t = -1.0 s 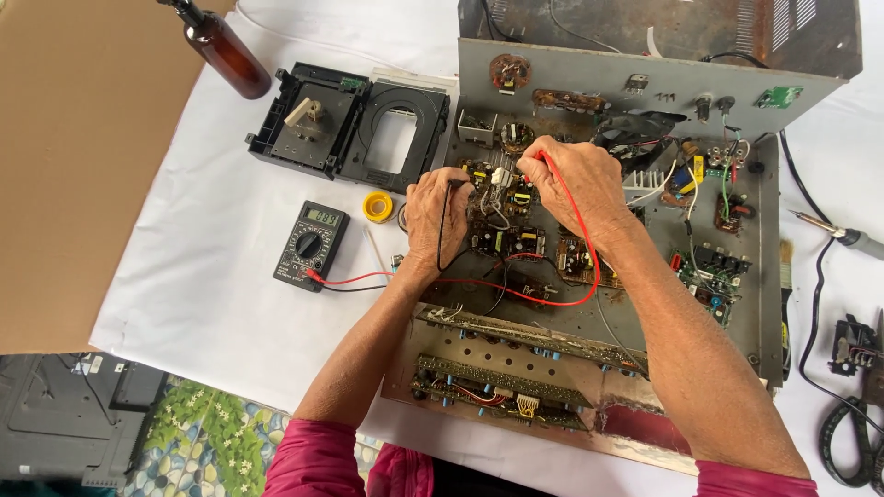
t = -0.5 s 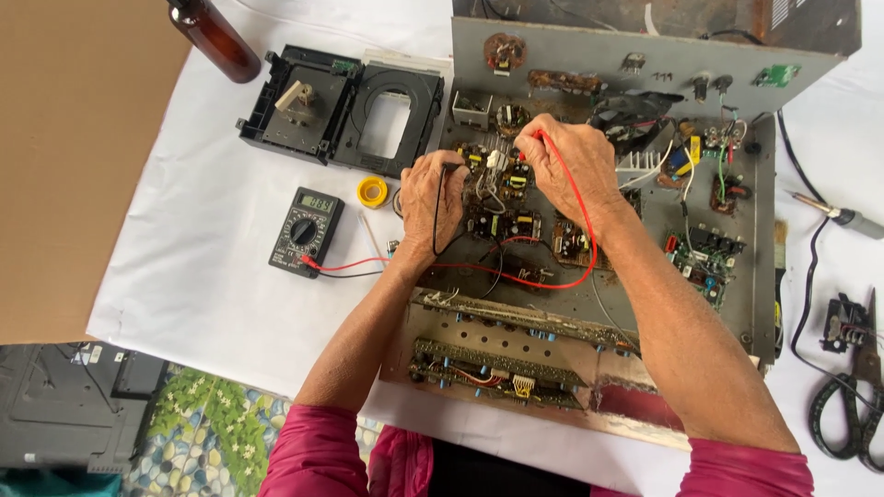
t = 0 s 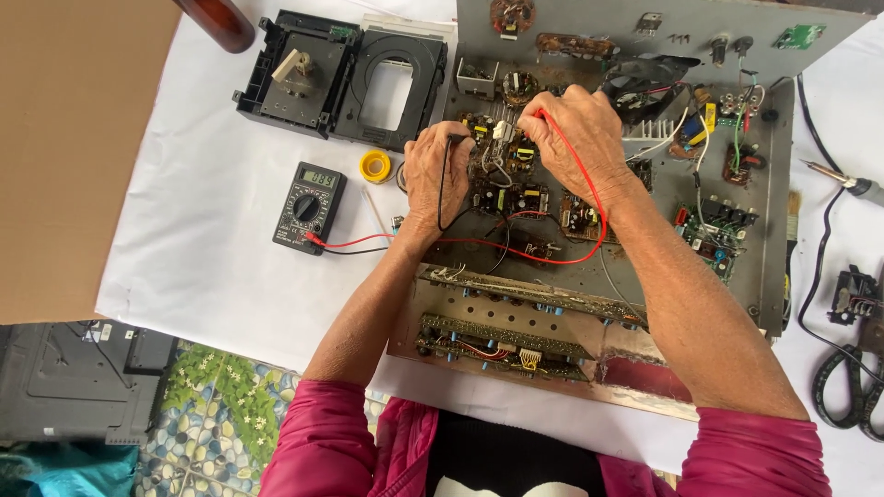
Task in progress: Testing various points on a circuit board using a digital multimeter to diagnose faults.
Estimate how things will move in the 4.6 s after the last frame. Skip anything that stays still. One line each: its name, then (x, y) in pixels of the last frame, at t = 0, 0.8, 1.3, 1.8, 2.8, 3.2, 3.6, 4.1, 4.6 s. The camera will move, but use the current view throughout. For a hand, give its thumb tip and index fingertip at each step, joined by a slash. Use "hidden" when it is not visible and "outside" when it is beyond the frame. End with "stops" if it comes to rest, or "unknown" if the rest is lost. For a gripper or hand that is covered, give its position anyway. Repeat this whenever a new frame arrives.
red multimeter probe: (536, 119) (539, 115) (537, 118) (530, 124) (518, 129) (523, 128) (529, 123) (526, 125) (521, 128)
right hand: (525, 113)/(531, 125) (533, 106)/(533, 120) (528, 113)/(532, 126) (516, 121)/(525, 129) (506, 128)/(511, 130) (512, 122)/(519, 130) (516, 116)/(525, 126) (516, 118)/(519, 127) (511, 122)/(513, 131)

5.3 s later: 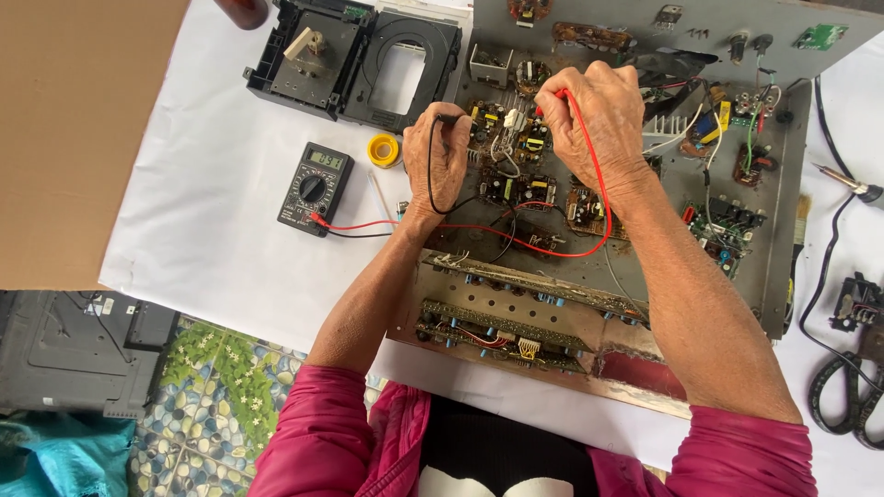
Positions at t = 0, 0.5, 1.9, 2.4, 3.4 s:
red multimeter probe: (551, 101) (549, 105) (546, 109) (544, 125) (539, 126)
right hand: (550, 86)/(552, 106) (547, 94)/(548, 111) (540, 98)/(543, 113) (532, 119)/(545, 131) (528, 122)/(538, 132)

